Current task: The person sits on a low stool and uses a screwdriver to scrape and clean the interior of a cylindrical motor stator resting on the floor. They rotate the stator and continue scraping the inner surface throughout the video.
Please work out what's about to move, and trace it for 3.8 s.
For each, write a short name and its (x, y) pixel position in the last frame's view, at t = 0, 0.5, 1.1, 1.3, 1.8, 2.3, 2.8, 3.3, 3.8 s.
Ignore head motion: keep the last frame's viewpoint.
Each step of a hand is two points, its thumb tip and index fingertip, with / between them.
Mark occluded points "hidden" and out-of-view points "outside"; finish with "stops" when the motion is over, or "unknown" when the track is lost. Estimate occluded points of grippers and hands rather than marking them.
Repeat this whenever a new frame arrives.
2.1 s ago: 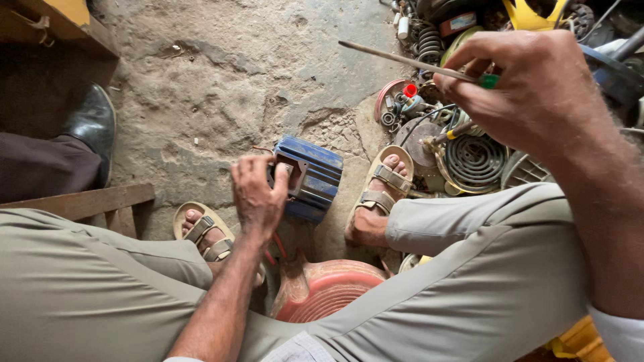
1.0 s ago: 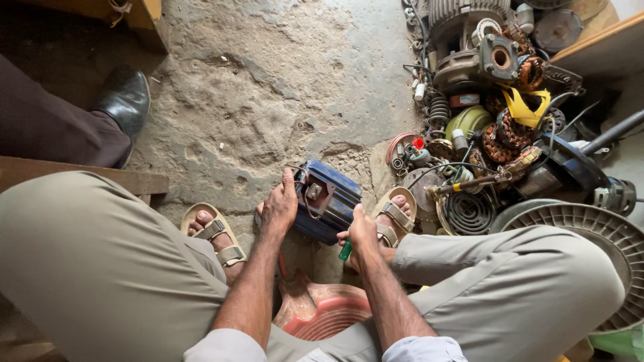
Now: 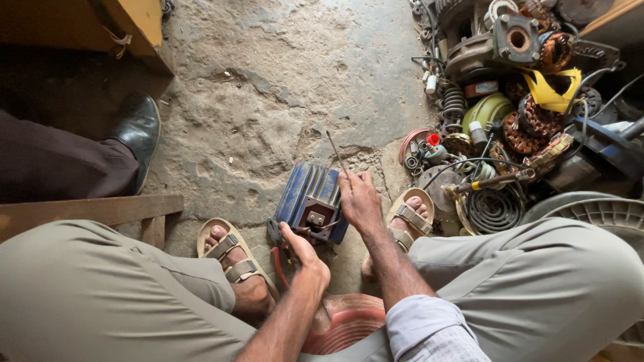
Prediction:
blue finned motor stator: (313, 203) (313, 206) (298, 222) (305, 211) (350, 187) (357, 182) (347, 196) (307, 209) (308, 210)
green-handled screwdriver: (348, 179) (356, 194) hidden hidden hidden (399, 193) (391, 201) (364, 170) (381, 206)
left hand: (279, 225)/(290, 230) (265, 200)/(275, 214) (254, 225)/(270, 222) (276, 203)/(295, 205) (325, 192)/(329, 196) (347, 166)/(330, 150) (338, 167)/(329, 163) (281, 196)/(270, 186) (322, 221)/(326, 195)
right hand: (346, 175)/(347, 178) (353, 192)/(351, 203) (341, 186)/(335, 203) (355, 187)/(349, 204) (382, 187)/(377, 197) (383, 194)/(392, 193) (377, 204)/(380, 203) (360, 183)/(362, 176) (391, 222)/(386, 213)

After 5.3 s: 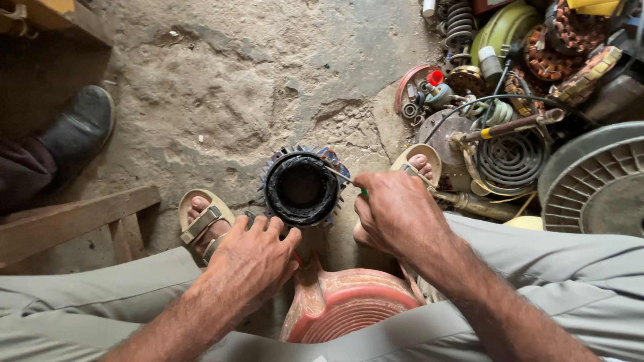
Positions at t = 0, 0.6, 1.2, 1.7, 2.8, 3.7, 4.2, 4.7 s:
green-handled screwdriver: (354, 184) (354, 185) (360, 201) (363, 201) (355, 199) (357, 203) (388, 188) (355, 157)
right hand: (361, 202)/(363, 196) (360, 203)/(358, 189) (361, 215)/(361, 205) (358, 211)/(366, 220) (353, 203)/(349, 188) (349, 203)/(352, 206) (373, 182)/(379, 178) (347, 158)/(351, 154)

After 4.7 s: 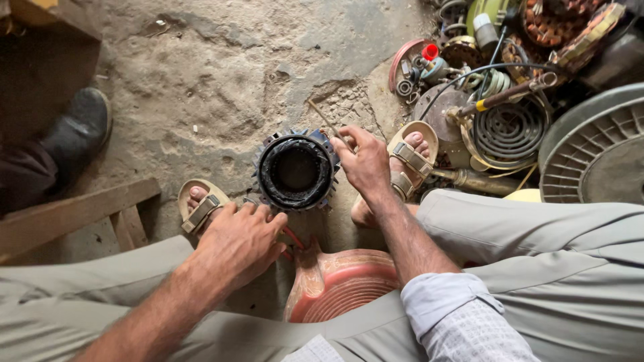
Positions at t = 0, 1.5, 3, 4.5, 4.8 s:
green-handled screwdriver: (340, 138) (405, 42) (345, 205) (355, 173) (364, 173)
left hand: (279, 248)/(276, 221) (274, 255)/(268, 225) (280, 218)/(270, 198) (315, 213)/(300, 205) (305, 208)/(300, 211)
right hand: (332, 139)/(337, 135) (420, 62)/(410, 52) (348, 221)/(363, 215) (360, 184)/(367, 178) (367, 183)/(371, 175)

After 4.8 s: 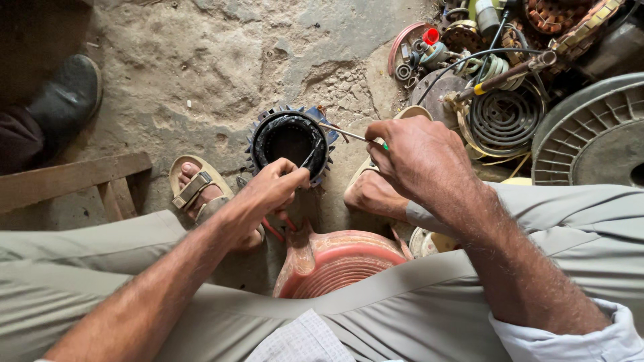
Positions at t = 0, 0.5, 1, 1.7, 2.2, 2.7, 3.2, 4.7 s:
green-handled screwdriver: (366, 140) (372, 129) (342, 114) (344, 105) (375, 87) (456, 76) (447, 72) (337, 146)
left hand: (305, 180)/(300, 184) (305, 180)/(297, 177) (301, 173)/(297, 174) (307, 173)/(302, 172) (304, 170)/(301, 158) (312, 160)/(319, 158) (304, 151)/(312, 161) (185, 71)/(206, 66)
right hand: (369, 149)/(373, 143) (372, 135)/(379, 138) (325, 114)/(326, 122) (327, 104)/(326, 114) (353, 86)/(355, 77) (433, 91)/(448, 65) (436, 87)/(448, 63) (339, 153)/(350, 157)

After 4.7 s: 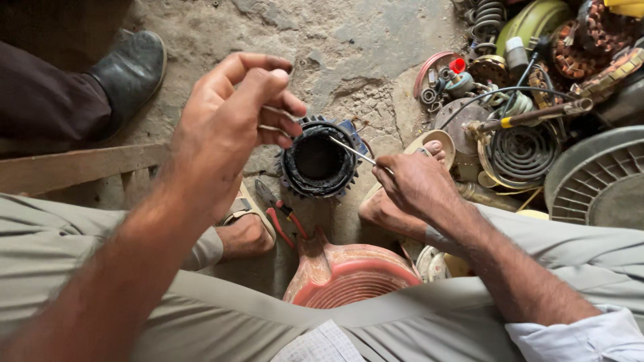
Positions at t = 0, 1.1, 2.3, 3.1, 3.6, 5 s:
green-handled screwdriver: (374, 163) (366, 166) (357, 173) (368, 172) stops
left hand: (275, 78)/(287, 74) (282, 84)/(295, 79) (293, 91)/(304, 89) (290, 93)/(298, 86) (302, 91)/(308, 87) (300, 97)/(311, 95)
right hand: (376, 170)/(385, 175) (365, 171)/(367, 179) (382, 148)/(360, 174) (394, 143)/(370, 169) (364, 161)/(362, 193) (369, 160)/(356, 175)

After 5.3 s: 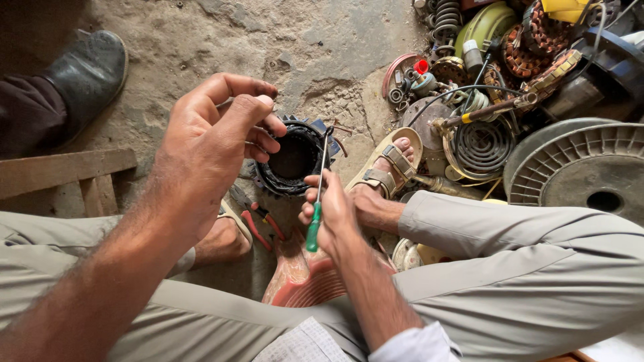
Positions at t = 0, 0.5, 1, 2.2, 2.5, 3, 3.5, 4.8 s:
green-handled screwdriver: (319, 193) (346, 165) (342, 161) (332, 171) (343, 161) (339, 160) (328, 175) (324, 173)
left hand: (260, 98)/(272, 96) (250, 101)/(265, 101) (264, 109)/(274, 109) (271, 107)/(280, 106) (270, 108)/(279, 108) (272, 103)/(281, 104) (267, 102)/(278, 102) (273, 101)/(285, 103)
right hand: (328, 175)/(310, 182) (348, 186)/(344, 153) (346, 175)/(337, 154) (334, 183)/(331, 160) (344, 169)/(338, 151) (349, 174)/(344, 160) (322, 178)/(332, 187) (338, 159)/(328, 177)

